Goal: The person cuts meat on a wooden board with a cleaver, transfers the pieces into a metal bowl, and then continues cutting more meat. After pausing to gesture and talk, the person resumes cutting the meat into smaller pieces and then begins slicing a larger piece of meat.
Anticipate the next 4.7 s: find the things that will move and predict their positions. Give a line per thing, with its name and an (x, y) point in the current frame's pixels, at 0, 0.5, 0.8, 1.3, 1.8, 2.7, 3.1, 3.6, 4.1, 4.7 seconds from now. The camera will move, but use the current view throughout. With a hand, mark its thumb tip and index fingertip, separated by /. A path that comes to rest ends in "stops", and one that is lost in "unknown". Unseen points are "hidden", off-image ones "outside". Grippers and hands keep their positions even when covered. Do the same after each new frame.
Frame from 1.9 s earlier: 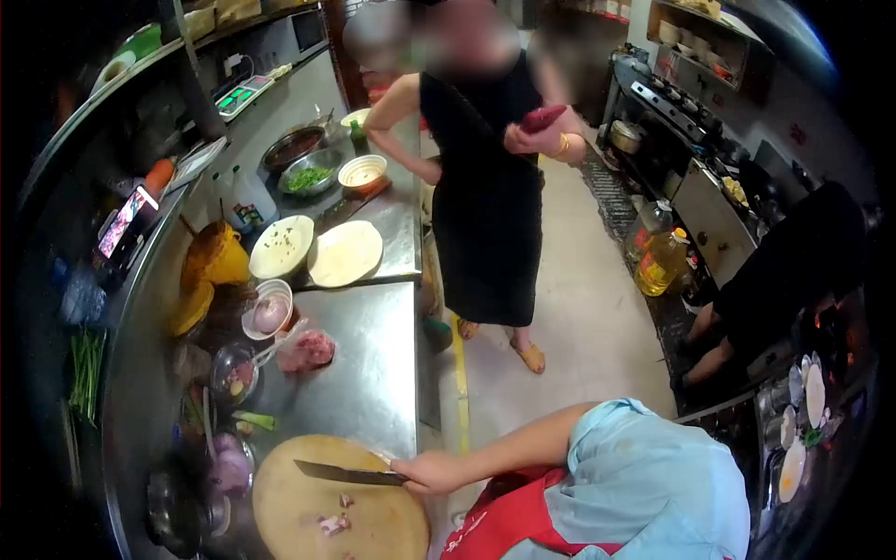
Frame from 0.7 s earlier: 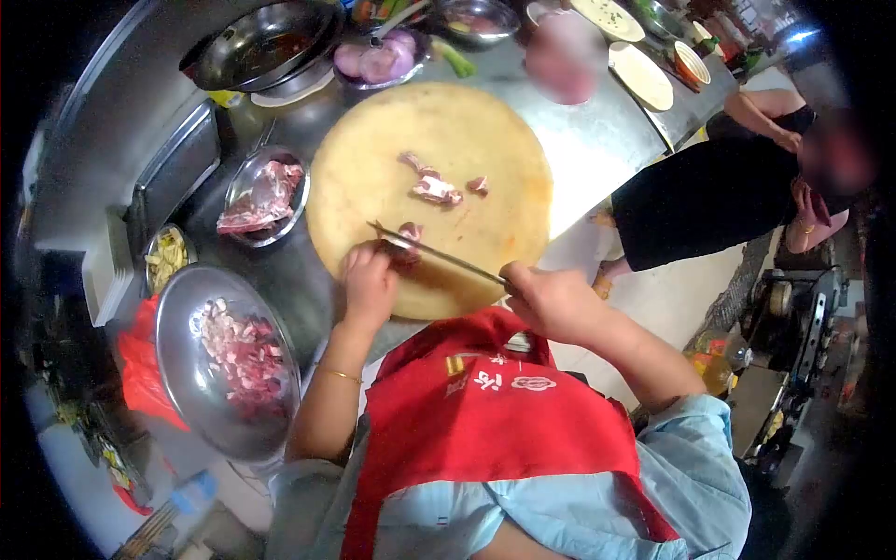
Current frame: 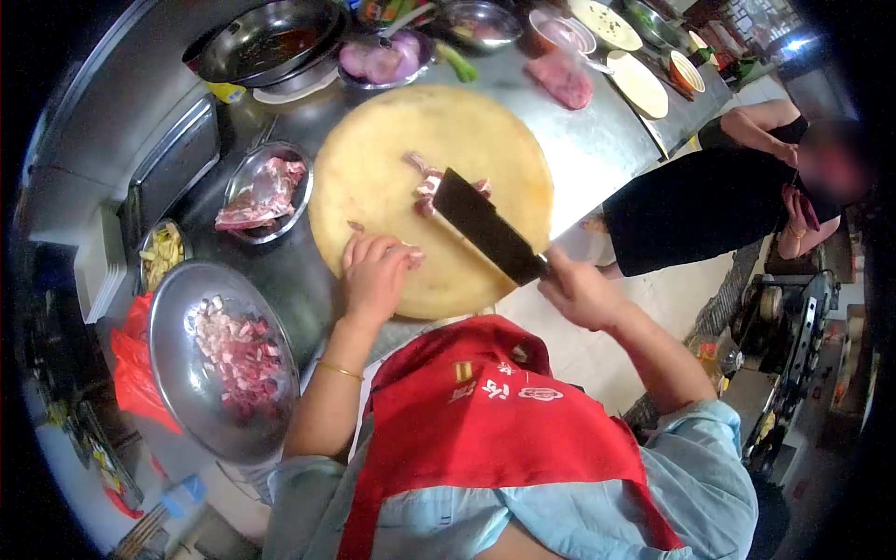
cleaver with wooden handle: (498, 238) (427, 261) (503, 267) (531, 254) (453, 258) (515, 206) (539, 186) (517, 149) stops
left hand: (408, 265)/(403, 252) (403, 277)/(396, 269) (408, 253)/(407, 244) (443, 208)/(433, 192) (392, 178)/(389, 179) unknown
right hand: (541, 288)/(546, 268) (484, 308)/(486, 289) (547, 318)/(553, 301) (563, 319)/(569, 306) (513, 295)/(516, 282) unknown

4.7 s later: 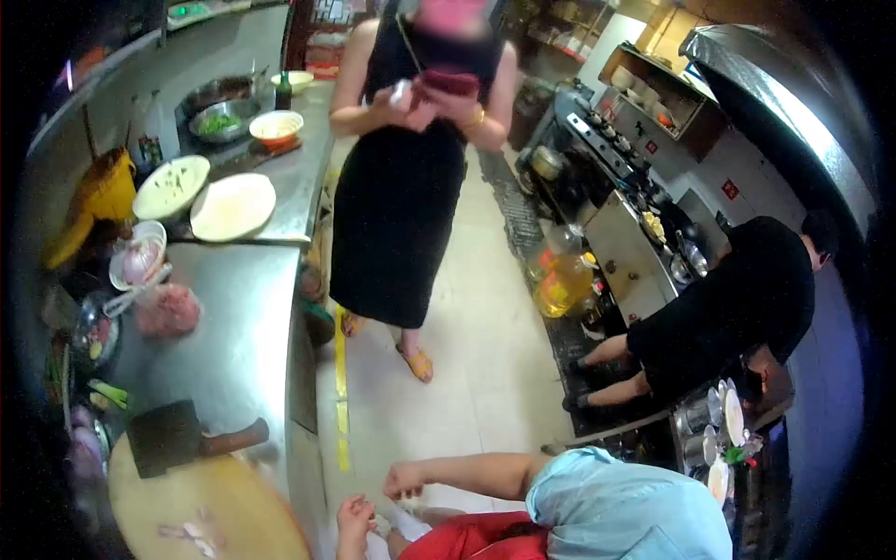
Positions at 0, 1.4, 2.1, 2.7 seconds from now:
cleaver with wooden handle: (185, 440) (175, 431) outside outside
left hand: (373, 507)/(363, 495) outside outside outside
right hand: (389, 497)/(397, 497) (230, 467)/(199, 450) outside outside

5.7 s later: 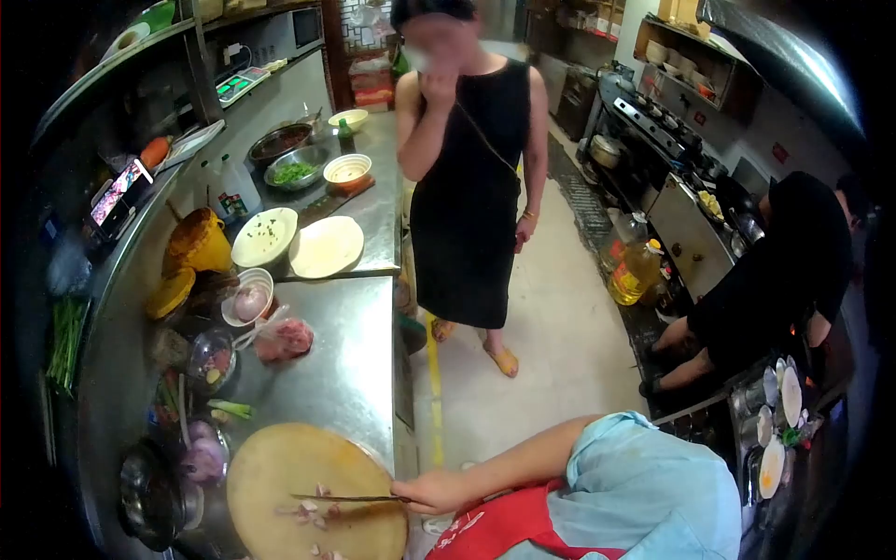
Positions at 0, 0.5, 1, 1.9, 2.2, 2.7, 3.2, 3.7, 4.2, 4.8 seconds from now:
cleaver with wooden handle: hidden (358, 498) (357, 498) outside outside (358, 483) (382, 453) (372, 461) (333, 537) (281, 539)
small chopped meat pieces: (314, 512) (314, 512) (314, 512) (314, 512) (314, 512) (314, 512) (314, 512) (312, 507) (293, 538) outside

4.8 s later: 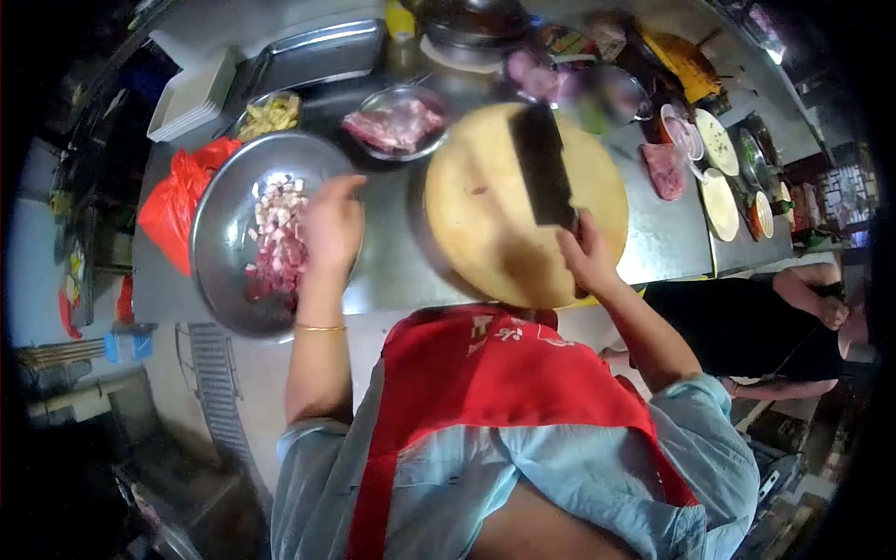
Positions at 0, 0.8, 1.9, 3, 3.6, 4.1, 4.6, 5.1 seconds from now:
cleaver with wooden handle: (546, 175) (597, 236) (606, 230) (618, 230) (631, 229) (633, 231) (633, 231) (614, 253)
large piece of raw meat: (395, 126) (395, 126) hidden (520, 171) (537, 196) (546, 172) (545, 190) (552, 188)
left hand: (354, 204)/(363, 182) (292, 195)/(285, 185) (412, 129)/(424, 109) (542, 165)/(542, 157) (549, 181)/(558, 182) (551, 200)/(556, 154) (487, 193)/(484, 178) (534, 205)/(521, 176)
right hand: (558, 230)/(564, 224) (604, 282)/(606, 275) (597, 276)/(601, 272) (614, 276)/(615, 269) (646, 281)/(648, 271) (647, 282)/(649, 269) (639, 283)/(645, 270) (624, 314)/(630, 300)

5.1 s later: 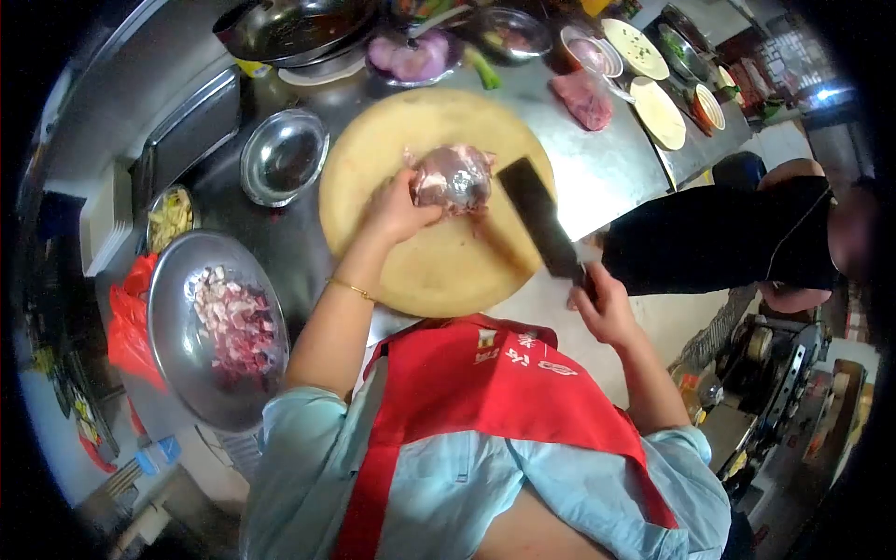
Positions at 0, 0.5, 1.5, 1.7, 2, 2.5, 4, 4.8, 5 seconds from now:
cleaver with wooden handle: (543, 228) (523, 232) (540, 238) (540, 238) (549, 239) (534, 229) (542, 231) (460, 232) (431, 215)
large piece of raw meat: (452, 179) (403, 160) (416, 195) (416, 196) (406, 194) (403, 194) (400, 140) (419, 192) (417, 189)
thin pink meat trimming: hidden hidden hidden hidden hidden (358, 147) (281, 156) stops
left hand: (437, 209)/(414, 180) (409, 187)/(409, 170) (422, 220)/(426, 196) (417, 220)/(413, 209) (412, 193)/(405, 189) (344, 131)/(347, 127) (387, 131)/(375, 116) (428, 253)/(417, 239) (429, 249)/(419, 235)
right hand: (573, 292)/(576, 274) (552, 290)/(558, 269) (551, 291)/(553, 269) (545, 292)/(550, 272) (555, 295)/(560, 282) (550, 290)/(559, 269) (556, 291)/(564, 280) (518, 278)/(517, 259) (495, 255)/(494, 237)

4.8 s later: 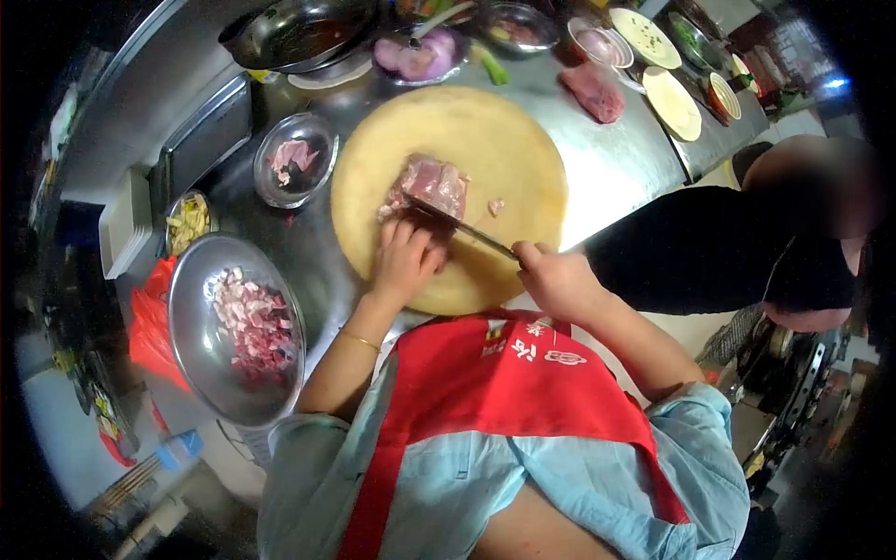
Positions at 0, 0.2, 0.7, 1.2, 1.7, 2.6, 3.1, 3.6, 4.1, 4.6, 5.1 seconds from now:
cleaver with wooden handle: (468, 230) (439, 213) (436, 217) (483, 224) (519, 219) (521, 243) (528, 232) (490, 251) (439, 276) (464, 292) (517, 265)
large piece of raw meat: (428, 190) (426, 188) (432, 192) (423, 191) (451, 157) stops
dark tapered strip of meat: hidden hidden hidden hidden (428, 262) (402, 204) (446, 226) (430, 238) (435, 230) stops
left hand: (438, 251)/(427, 237) (439, 246)/(428, 233) (436, 249)/(430, 235) (423, 255)/(421, 240) (409, 260)/(430, 231) (393, 207)/(388, 197) (414, 250)/(416, 210) (403, 259)/(397, 252) (403, 286)/(396, 285) (305, 214)/(303, 214) (405, 285)/(400, 276)
right hand: (526, 275)/(525, 256) (504, 252)/(503, 234) (494, 246)/(495, 230) (536, 255)/(536, 237) (543, 278)/(551, 257) (556, 303)/(560, 277) (564, 285)/(567, 261) (537, 315)/(539, 286) (504, 319)/(502, 303) (525, 337)/(530, 319) (567, 339)/(573, 317)

